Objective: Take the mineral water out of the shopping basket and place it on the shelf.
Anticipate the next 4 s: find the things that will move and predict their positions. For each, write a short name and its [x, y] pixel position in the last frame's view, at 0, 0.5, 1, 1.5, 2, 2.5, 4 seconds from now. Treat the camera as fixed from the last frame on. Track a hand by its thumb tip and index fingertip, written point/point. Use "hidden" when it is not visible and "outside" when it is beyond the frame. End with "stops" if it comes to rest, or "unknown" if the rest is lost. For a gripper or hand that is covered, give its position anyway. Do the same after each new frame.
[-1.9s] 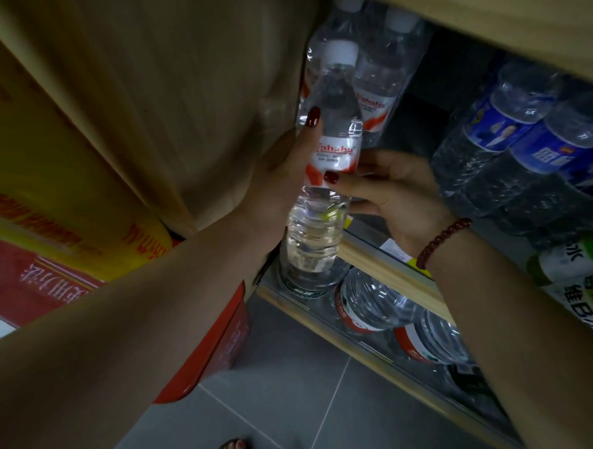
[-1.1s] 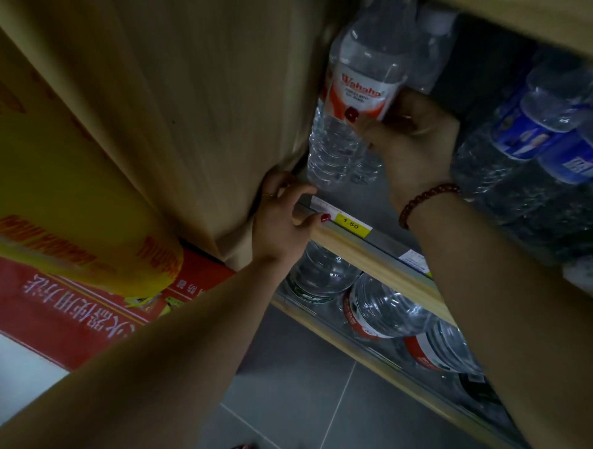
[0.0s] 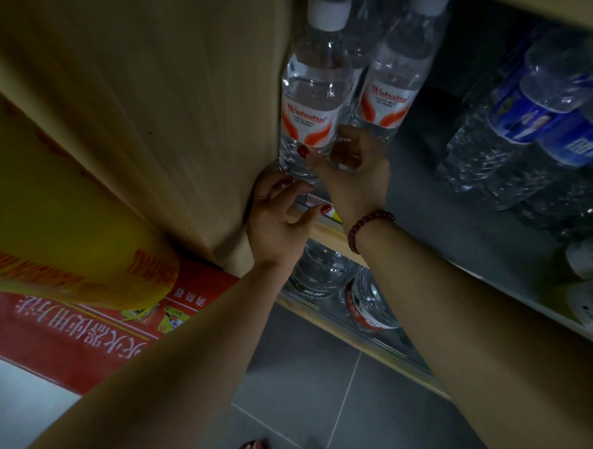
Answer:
water bottle with red and white label: [312, 106] [302, 117] [302, 117] hidden hidden hidden hidden
left hand: [321, 206]/[312, 191] [343, 233]/[323, 204] outside/[502, 401] outside outside outside outside
right hand: [306, 148]/[330, 131] [374, 217]/[390, 201] outside outside outside outside outside

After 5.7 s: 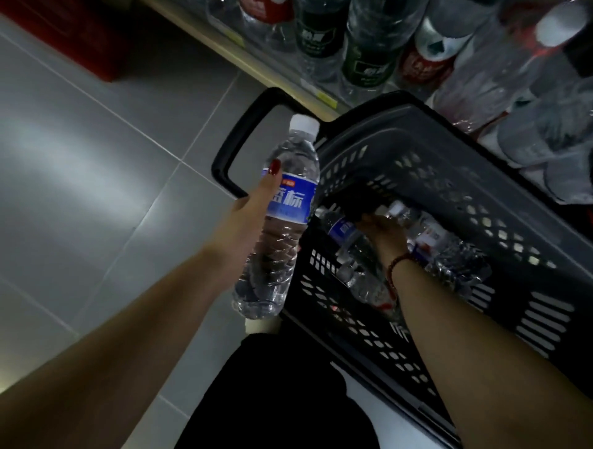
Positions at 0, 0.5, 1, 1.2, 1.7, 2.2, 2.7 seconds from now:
water bottle with blue label: [281, 222] [285, 224] [290, 226] [287, 229] [255, 258] outside hidden
water bottle with blue label: [350, 241] [343, 231] [348, 233] [363, 236] [410, 246] hidden hidden
right hand: [358, 220]/[355, 218] [328, 242]/[344, 226] [342, 240]/[351, 225] [357, 250]/[369, 222] [393, 266]/[424, 226] unknown

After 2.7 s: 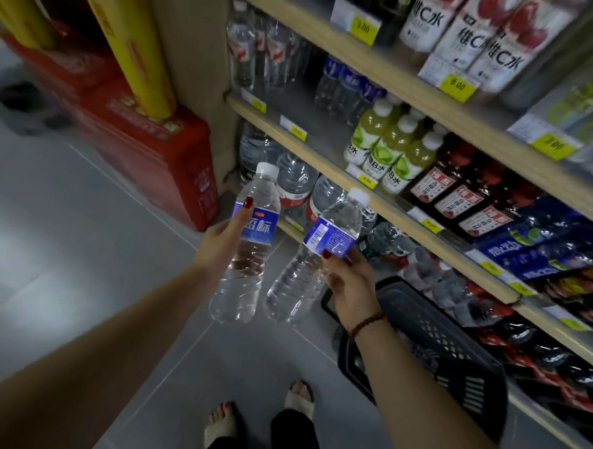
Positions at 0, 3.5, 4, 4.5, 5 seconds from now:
water bottle with blue label: [247, 245] [285, 95] [295, 84] [326, 83] [329, 92]
water bottle with blue label: [318, 256] [362, 105] stops
left hand: [250, 204]/[261, 227] [292, 70]/[299, 94] [305, 58]/[308, 91] [339, 65]/[338, 66] [334, 90]/[336, 83]
right hand: [317, 257]/[326, 247] [342, 126]/[351, 134] [328, 130]/[332, 136] [324, 144]/[327, 147] [323, 145]/[327, 148]

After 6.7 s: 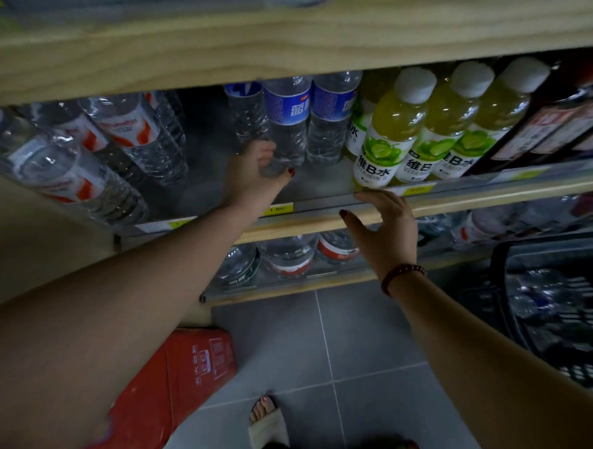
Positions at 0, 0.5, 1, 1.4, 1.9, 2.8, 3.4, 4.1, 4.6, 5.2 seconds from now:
water bottle with red and white label: hidden [523, 336] [523, 336] [523, 336] [523, 336] [523, 336] [529, 336] [548, 315] [530, 320] [491, 328]
left hand: [292, 173]/[274, 148] [426, 293]/[424, 260] outside outside outside [564, 336]/[533, 323] [538, 327]/[511, 316] [557, 305]/[529, 309] [556, 296]/[544, 308] [506, 308]/[503, 318]
right hand: [344, 212]/[355, 196] [517, 332]/[530, 312] outside outside outside [583, 310]/[571, 292] [563, 350]/[542, 330] [574, 322]/[566, 315] [579, 321]/[572, 314] [548, 318]/[536, 292]

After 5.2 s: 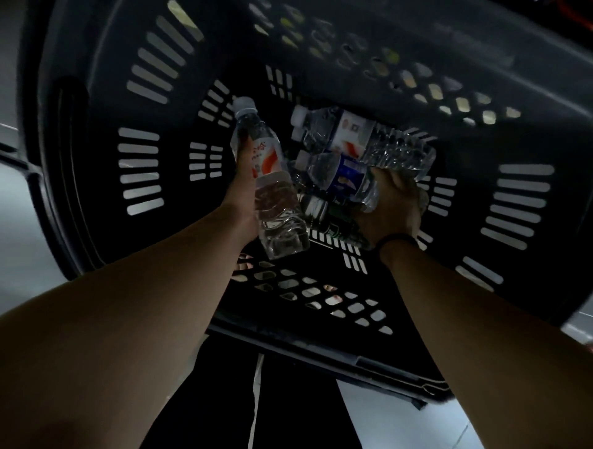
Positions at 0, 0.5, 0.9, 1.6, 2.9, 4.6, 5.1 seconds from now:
water bottle with red and white label: [271, 181] [277, 176] [268, 179] outside hidden hidden hidden
water bottle with blue label: [357, 181] [349, 188] [370, 191] hidden hidden hidden hidden
left hand: [254, 140]/[279, 171] [268, 128]/[298, 169] [245, 125]/[294, 176] unknown
right hand: [341, 204]/[369, 167] [335, 201]/[352, 197] [359, 195]/[364, 201] unknown

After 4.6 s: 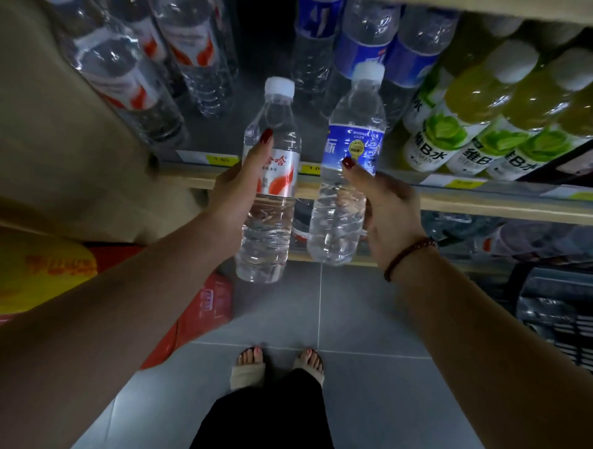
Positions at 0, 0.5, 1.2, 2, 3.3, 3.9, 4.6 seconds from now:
water bottle with red and white label: [270, 185] [264, 166] [256, 140] [272, 142] [221, 143] [197, 101] [191, 62]
water bottle with blue label: [347, 169] [328, 94] [384, 93] [390, 98] [392, 104] stops
right hand: [336, 167]/[336, 176] [318, 100]/[328, 92] [360, 105]/[383, 95] [349, 138]/[392, 113] [218, 164]/[227, 152] [190, 122]/[202, 106] [184, 88]/[208, 56]

